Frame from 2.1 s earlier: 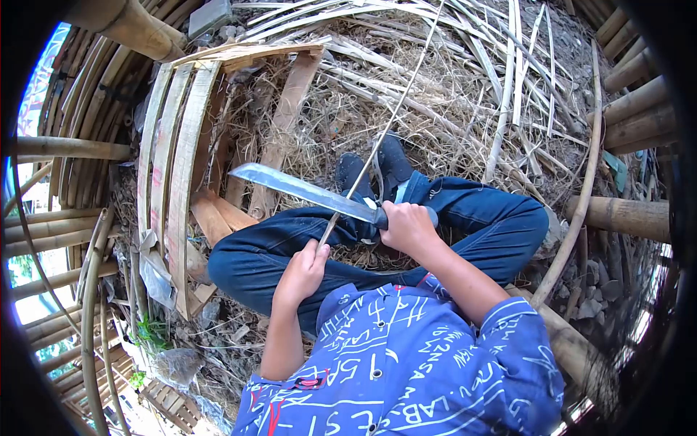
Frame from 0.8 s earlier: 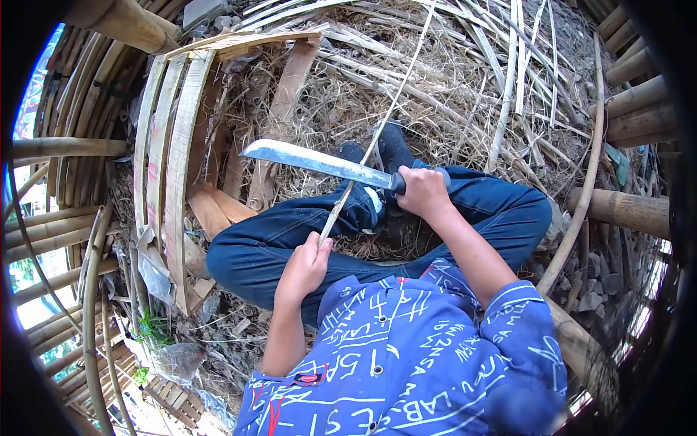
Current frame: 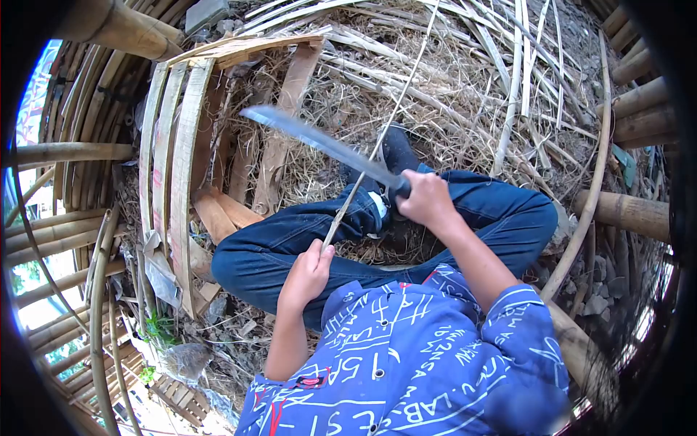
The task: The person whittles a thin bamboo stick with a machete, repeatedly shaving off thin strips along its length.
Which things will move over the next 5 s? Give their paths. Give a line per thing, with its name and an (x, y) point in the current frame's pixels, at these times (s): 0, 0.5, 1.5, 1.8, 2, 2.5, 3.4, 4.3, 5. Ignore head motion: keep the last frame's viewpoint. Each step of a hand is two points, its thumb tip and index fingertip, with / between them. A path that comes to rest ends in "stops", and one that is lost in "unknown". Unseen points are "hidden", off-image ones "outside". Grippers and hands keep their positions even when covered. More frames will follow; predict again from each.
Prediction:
machete with dark handle: (343, 154) (331, 197) (358, 151) (353, 150) (358, 142) (370, 152) (401, 131) (421, 92) (360, 150)
thin bamboo stick: (388, 124) (383, 131) (385, 132) (383, 129) (381, 130) (388, 134) (389, 131) (383, 138) (382, 139)
left hand: (330, 244)/(322, 255) (330, 242)/(324, 253) (330, 247)/(323, 257) (329, 247)/(321, 256) (331, 244)/(322, 254) (330, 246)/(319, 258) (328, 253)/(318, 262) (317, 273)/(308, 280) (320, 274)/(308, 279)
right hand: (401, 191)/(404, 181) (386, 219)/(392, 207) (406, 179)/(414, 172) (404, 177)/(413, 169) (408, 170)/(415, 159) (418, 173)/(426, 164) (451, 157)/(454, 148) (464, 137)/(467, 129) (414, 167)/(420, 156)

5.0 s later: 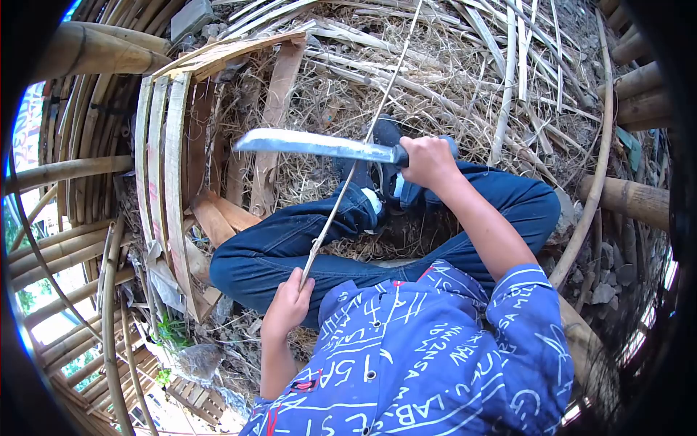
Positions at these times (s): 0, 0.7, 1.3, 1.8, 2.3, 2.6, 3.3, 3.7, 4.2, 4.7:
machete with dark handle: (346, 148) (400, 77) (402, 65) (330, 188) (372, 121) (436, 70) (310, 228) (356, 164) (395, 96) (423, 64)
left hand: (312, 276)/(302, 282) (309, 286)/(297, 291) (300, 296)/(294, 299) (306, 289)/(303, 293) (306, 291)/(299, 295) (307, 292)/(298, 296) (310, 284)/(304, 289) (312, 284)/(303, 288) (310, 294)/(299, 297) (306, 295)/(298, 299)
right hand: (404, 162)/(409, 150) (440, 107)/(443, 99) (437, 104)/(439, 98) (388, 199)/(396, 188) (426, 148)/(429, 137) (472, 99)/(475, 92) (373, 243)/(374, 229) (408, 183)/(416, 172) (439, 127)/(443, 118) (455, 90)/(460, 83)

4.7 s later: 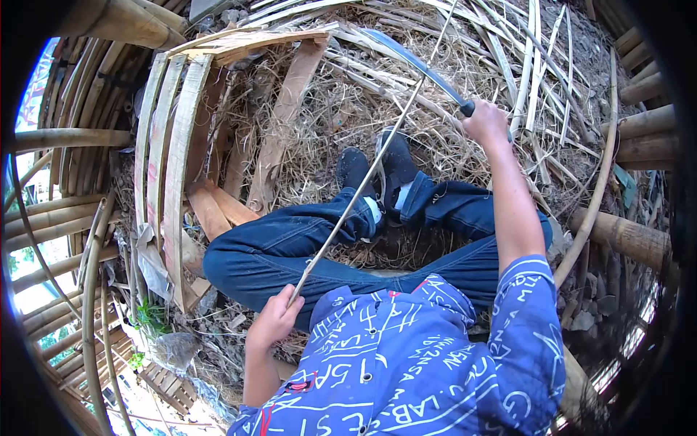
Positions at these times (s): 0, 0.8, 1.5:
machete with dark handle: (441, 84) (315, 241) (409, 108)
left hand: (302, 297)/(293, 301) (314, 280)/(310, 282) (309, 296)/(299, 299)
right hand: (468, 114)/(474, 107) (373, 260)/(377, 247) (451, 149)/(456, 141)

